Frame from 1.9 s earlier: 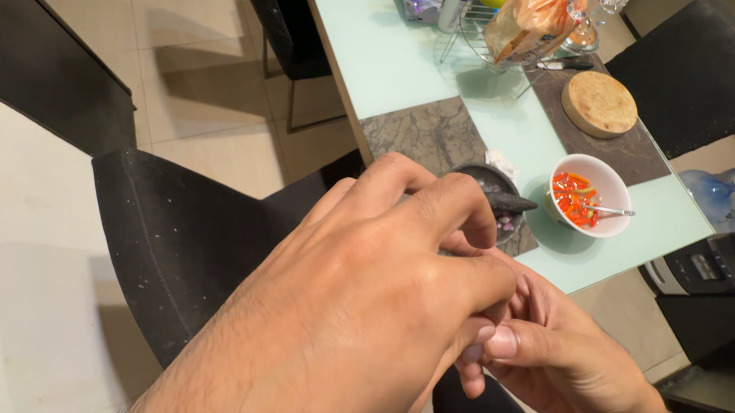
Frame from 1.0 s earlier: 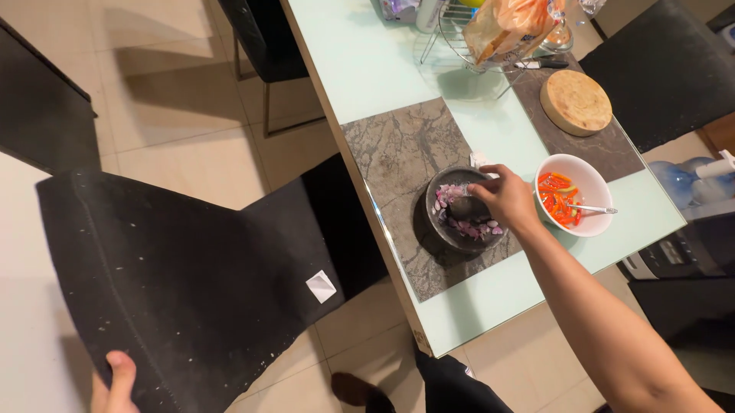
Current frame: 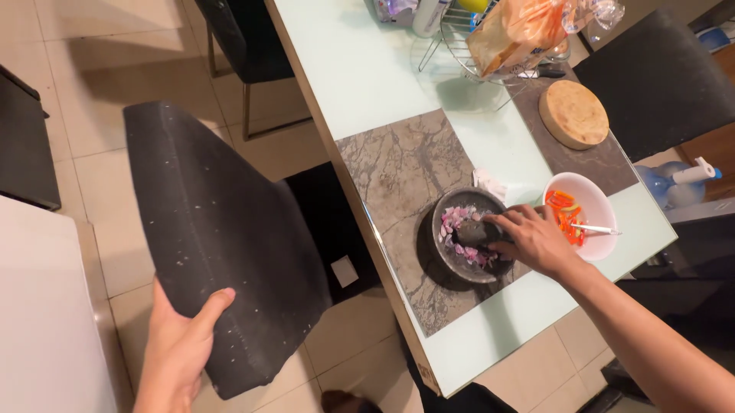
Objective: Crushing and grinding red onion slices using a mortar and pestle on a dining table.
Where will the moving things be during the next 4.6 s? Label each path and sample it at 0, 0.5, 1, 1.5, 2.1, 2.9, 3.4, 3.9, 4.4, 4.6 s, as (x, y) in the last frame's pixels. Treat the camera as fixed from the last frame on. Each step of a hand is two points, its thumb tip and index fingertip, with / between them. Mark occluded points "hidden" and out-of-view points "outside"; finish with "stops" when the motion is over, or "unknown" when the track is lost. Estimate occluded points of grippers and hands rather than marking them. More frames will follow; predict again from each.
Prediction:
black fabric-covered dining chair: (241, 252) (258, 238) (273, 250) (284, 245) (276, 239) stops
dark stone pestle: (487, 233) (493, 209) (526, 194) (561, 204) (587, 156) (495, 181) (491, 174) (483, 174) stops
left hand: (227, 292)/(189, 256) (244, 280)/(205, 249) (261, 292)/(228, 269) (263, 288)/(213, 280) (429, 237)/(416, 228) (432, 218)/(425, 205) stops
right hand: (491, 249)/(486, 215) (488, 243)/(487, 213) (478, 237)/(474, 210) (478, 242)/(475, 220) (506, 224)/(498, 208) (483, 248)/(481, 231) (483, 240)/(481, 225) (473, 241)/(472, 226) stops

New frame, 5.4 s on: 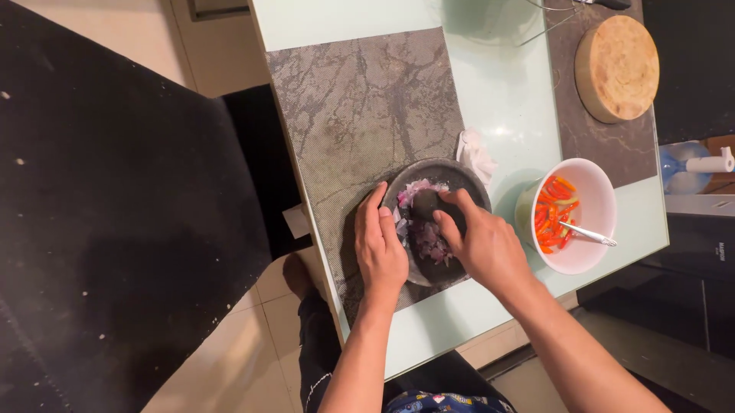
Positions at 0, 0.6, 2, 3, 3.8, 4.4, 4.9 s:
dark stone pestle: (439, 211) (449, 195) (442, 217) (446, 206) (444, 217) (421, 225) (432, 222)
right hand: (436, 222)/(446, 202) (445, 200)/(451, 181) (435, 226)/(445, 204) (448, 210)/(455, 193) (444, 221)/(455, 203) (418, 232)/(432, 209) (430, 231)/(442, 212)

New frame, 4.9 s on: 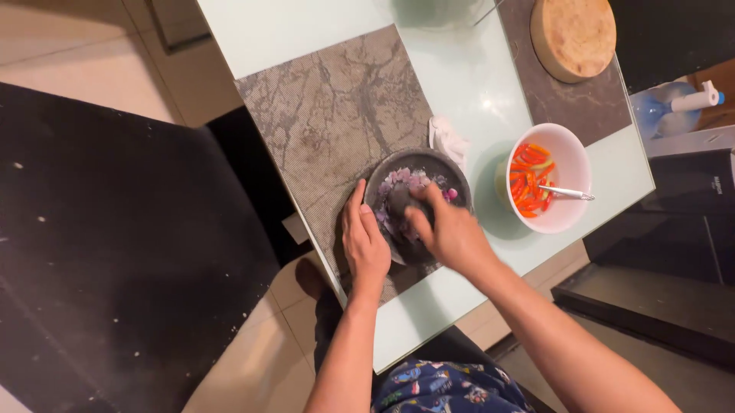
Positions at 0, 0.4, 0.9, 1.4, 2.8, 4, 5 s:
dark stone pestle: (411, 205) (416, 224) (410, 219) (414, 201) (427, 215) (433, 199) (438, 222)
right hand: (411, 214)/(420, 194) (415, 232)/(422, 209) (411, 226)/(419, 205) (416, 208)/(424, 188) (425, 219)/(430, 199) (438, 199)/(442, 183) (445, 229)/(450, 206)

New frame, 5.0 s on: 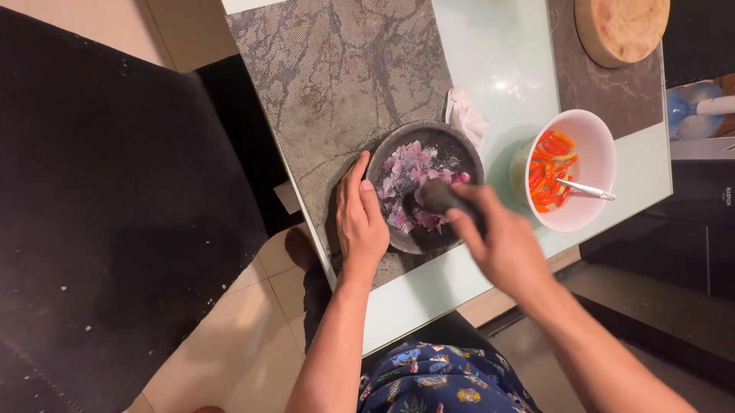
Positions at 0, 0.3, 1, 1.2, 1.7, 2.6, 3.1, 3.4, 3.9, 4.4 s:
dark stone pestle: (448, 202) (442, 198) (439, 189) (435, 191) (430, 191) (426, 195) (428, 208) (434, 171) (414, 177) (414, 185)
right hand: (455, 211)/(464, 186) (440, 210)/(450, 185) (437, 199)/(448, 176) (437, 198)/(447, 176) (435, 197)/(444, 175) (424, 209)/(437, 185) (426, 212)/(438, 188) (433, 176)/(444, 159) (411, 191)/(425, 169) (410, 197)/(424, 177)

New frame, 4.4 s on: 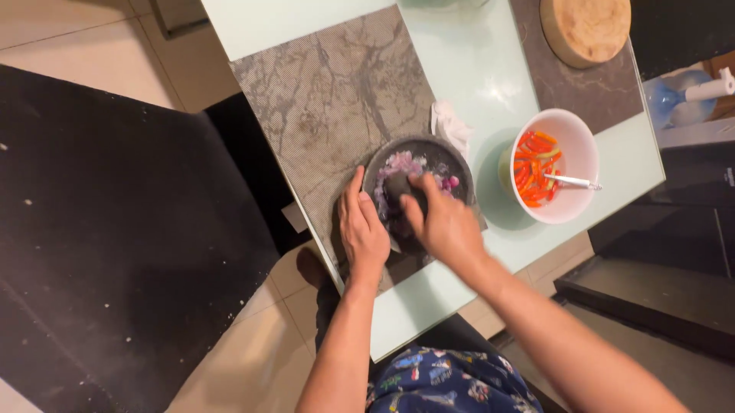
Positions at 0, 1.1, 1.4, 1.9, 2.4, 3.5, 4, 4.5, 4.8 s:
dark stone pestle: (405, 193) (411, 182) (412, 184) (458, 182) (445, 191) (436, 195) (425, 202) (420, 204) (417, 204)
right hand: (402, 205)/(414, 185) (409, 194)/(420, 172) (410, 194)/(422, 176) (465, 185)/(466, 171) (456, 181)/(452, 178) (431, 206)/(442, 185) (423, 211)/(431, 191) stops

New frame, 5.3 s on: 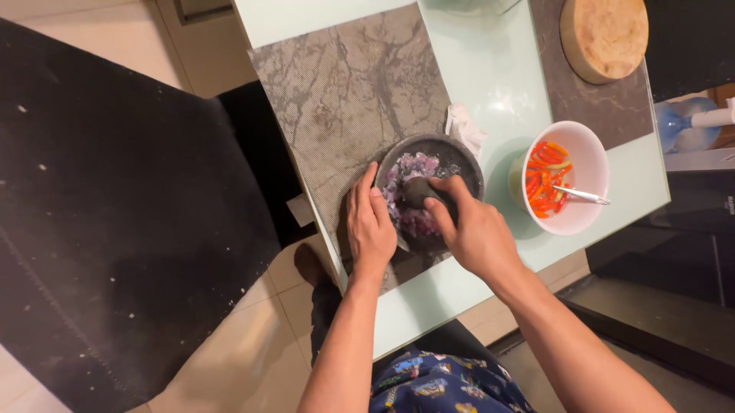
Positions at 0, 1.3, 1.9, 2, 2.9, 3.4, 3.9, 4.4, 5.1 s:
dark stone pestle: (428, 196) (428, 197) (448, 172) (444, 167) (441, 187) (430, 195) (438, 178) (417, 192) (411, 199)
right hand: (428, 203)/(438, 185) (430, 202)/(441, 184) (447, 168)/(454, 156) (447, 162)/(455, 150) (443, 192)/(450, 173) (430, 201)/(440, 179) (444, 182)/(452, 164) (418, 204)/(430, 180) (411, 198)/(420, 179)

